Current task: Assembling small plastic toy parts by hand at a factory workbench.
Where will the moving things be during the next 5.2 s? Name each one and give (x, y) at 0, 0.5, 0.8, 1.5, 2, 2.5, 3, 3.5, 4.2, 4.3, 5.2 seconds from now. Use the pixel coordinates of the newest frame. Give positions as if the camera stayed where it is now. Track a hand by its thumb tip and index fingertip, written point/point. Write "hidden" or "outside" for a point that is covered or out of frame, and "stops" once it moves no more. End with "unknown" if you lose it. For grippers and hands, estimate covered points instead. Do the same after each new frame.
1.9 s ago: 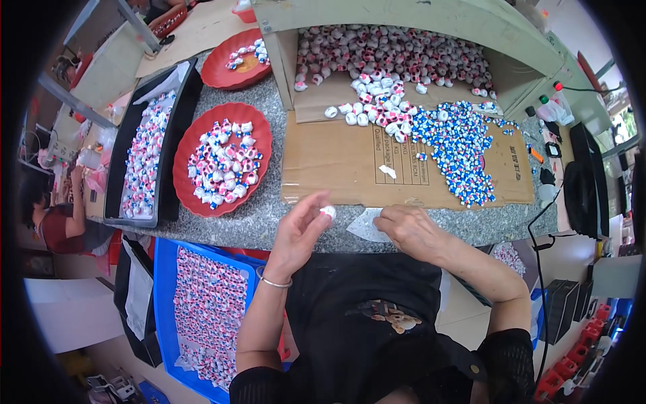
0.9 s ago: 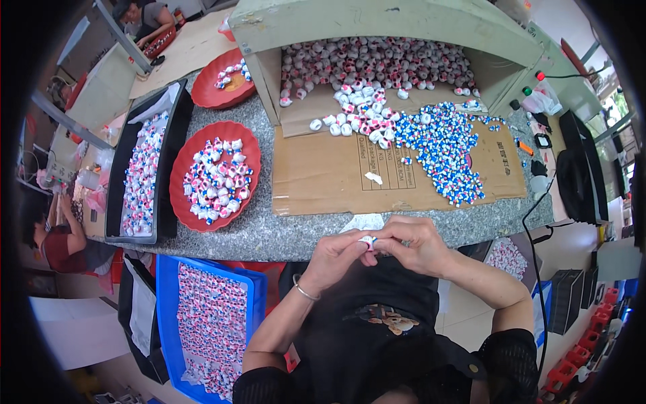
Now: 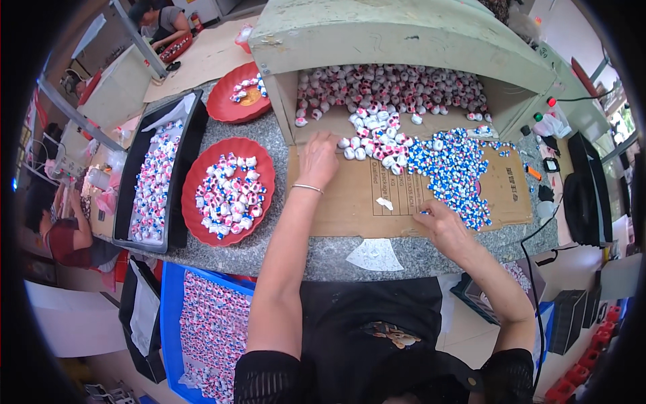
white and pink toy head: (328, 173) (325, 202) (334, 254) (375, 262) (356, 248) hidden hidden hidden hidden hidden hidden
small blue toy body: (424, 212) (386, 251) (385, 253) (384, 258) (365, 249) hidden hidden hidden hidden hidden hidden
white and pink toy head: (397, 169) (397, 169) (397, 169) (397, 169) (397, 169) (397, 169) (403, 161) (343, 239) (341, 254) (345, 255) (366, 260)
small blue toy body: hidden hidden hidden hidden hidden hidden (411, 183) (420, 218) hidden hidden (373, 262)
left hand: (329, 151)/(337, 138) (322, 205)/(325, 191) (337, 263)/(339, 241) (371, 269)/(376, 251) (345, 251)/(354, 239) (342, 192)/(342, 181) (391, 176)/(394, 163) (346, 249)/(344, 230) (346, 264)/(343, 246) (349, 265)/(346, 249) (365, 263)/(374, 254)
right hand: (428, 222)/(418, 213) (393, 252)/(391, 246) (387, 259)/(383, 257) (386, 261)/(381, 256) (378, 245)/(371, 236) (418, 177)/(415, 174) (417, 186)/(409, 178) (422, 222)/(421, 218) (391, 261)/(382, 255) (389, 260)/(382, 253) (377, 264)/(373, 256)

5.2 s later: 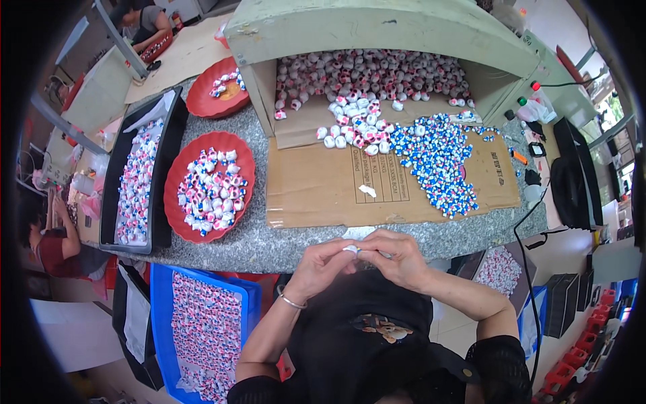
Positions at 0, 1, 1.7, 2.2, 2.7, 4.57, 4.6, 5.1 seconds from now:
white and pink toy head: (329, 142) (330, 159) (325, 246) (327, 255) (345, 247) hidden hidden hidden
small blue toy body: hidden (398, 199) (373, 235) (368, 238) (362, 240) hidden hidden hidden
small white glue bottle: (533, 193) (533, 193) (533, 193) (533, 193) (533, 193) (430, 222) (422, 225) (387, 242)
left hand: (350, 253)/(359, 243) (332, 165)/(330, 148) (325, 254)/(323, 236) (324, 259)/(324, 241) (347, 255)/(344, 239) (343, 263)/(335, 243) (345, 262)/(336, 243) (330, 254)/(317, 242)
right hand: (362, 253)/(358, 245) (400, 201)/(400, 196) (380, 238)/(379, 232) (375, 249)/(371, 246) (367, 242)/(363, 240) (421, 233)/(418, 216) (415, 237)/(413, 218) (400, 245)/(392, 233)

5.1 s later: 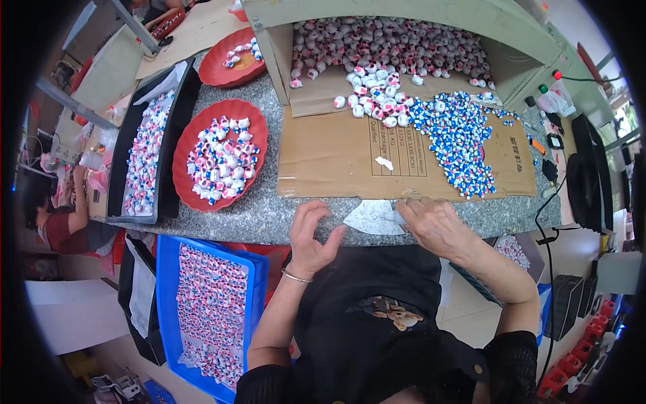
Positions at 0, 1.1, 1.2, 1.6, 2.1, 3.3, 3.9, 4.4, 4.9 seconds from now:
small white glue bottle: (402, 217) (398, 215) (398, 216) (401, 214) (531, 159) (546, 172) stops
left hand: (342, 227)/(329, 214) (343, 228)/(332, 215) (343, 228)/(332, 215) (343, 228)/(331, 217) (331, 226)/(324, 216) (332, 228)/(323, 219) (328, 229)/(322, 221) (328, 229)/(320, 224) (332, 230)/(330, 222)
right hand: (415, 221)/(407, 208) (414, 219)/(407, 208) (414, 219)/(407, 208) (408, 225)/(402, 209) (521, 158)/(527, 152) (527, 149)/(526, 150) (525, 130)/(521, 126) (521, 124)/(518, 119) (529, 125)/(528, 125)

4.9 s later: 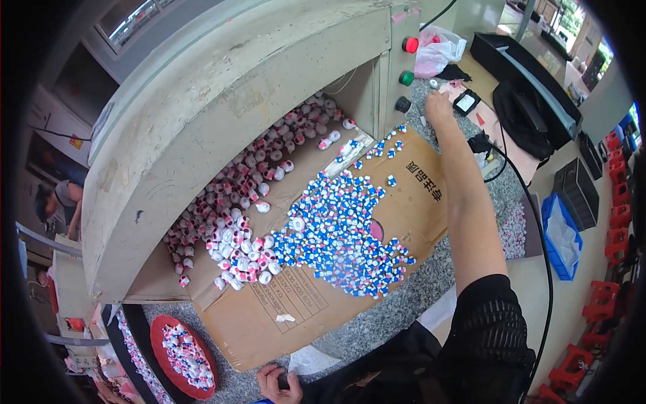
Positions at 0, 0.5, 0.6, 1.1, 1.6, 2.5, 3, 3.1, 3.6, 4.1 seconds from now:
white and pink toy head: (220, 283) (220, 283) (220, 283) (220, 283) (224, 265) (281, 366) (280, 370) (282, 371) (282, 381) (285, 377)
small blue toy body: hidden hidden hidden hidden hidden (335, 295) (335, 296) (332, 305) (320, 350) hidden
left hand: (290, 371)/(284, 368) (293, 370)/(283, 369) (294, 371)/(284, 371) (284, 362)/(275, 361) (230, 266)/(220, 260) (288, 368)/(277, 350) (286, 371)/(278, 356) (286, 371)/(280, 356) (290, 379)/(283, 369) (298, 376)/(285, 366)
right hand: (429, 102)/(428, 101) (437, 97)/(436, 92) (435, 99)/(434, 97) (423, 129)/(423, 122) (329, 300)/(322, 297) (342, 297)/(335, 292) (341, 297)/(333, 294) (344, 300)/(335, 298) (330, 348)/(322, 345) (326, 352)/(316, 353)

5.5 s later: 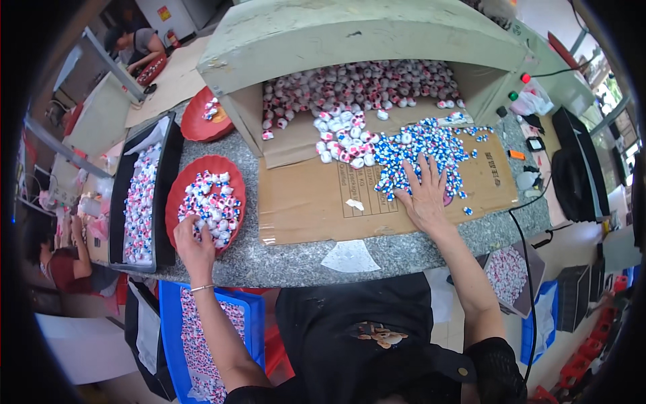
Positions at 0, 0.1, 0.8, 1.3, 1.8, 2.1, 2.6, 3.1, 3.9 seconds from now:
white and pink toy head: hidden hidden (318, 188) (320, 243) (324, 249) (322, 258) (321, 265) (339, 263) hidden
small blue toy body: hidden hidden hidden hidden hidden (398, 213) (378, 233) (353, 254) hidden
left hand: (203, 227)/(196, 217) (203, 223)/(196, 214) (321, 194)/(319, 182) (314, 247)/(318, 232) (319, 254)/(323, 237) (326, 269)/(323, 247) (326, 274)/(320, 257) (341, 269)/(334, 256) (228, 218)/(220, 202)
right hand: (399, 194)/(406, 163) (397, 189)/(403, 160) (396, 204)/(388, 198) (399, 198)/(389, 192) (397, 217)/(395, 211) (398, 220)/(396, 213) (371, 261)/(355, 252) (359, 254)/(354, 252) (419, 204)/(415, 197)

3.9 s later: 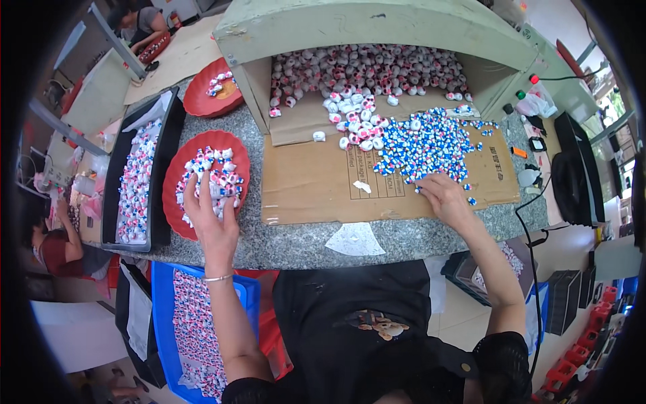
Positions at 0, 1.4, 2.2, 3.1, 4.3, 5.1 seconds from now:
white and pink toy head: (344, 143) (319, 246) (352, 254) hidden hidden hidden
small blue toy body: (418, 189) hidden (361, 250) hidden hidden hidden
white and pink toy head: (319, 136) (319, 136) (319, 136) (317, 137) (318, 250) (322, 249)
small blue toy body: hidden (425, 200) (425, 200) (413, 197) (401, 201) hidden
left hand: (228, 195)/(222, 178) (324, 256)/(320, 238) (354, 258)/(360, 243) (319, 138)/(312, 129) (322, 258)/(319, 238) (329, 258)/(324, 239)
right hand: (423, 191)/(420, 183) (374, 245)/(364, 239) (367, 253)/(358, 243) (418, 204)/(413, 194) (406, 205)/(403, 199) (369, 246)/(359, 238)

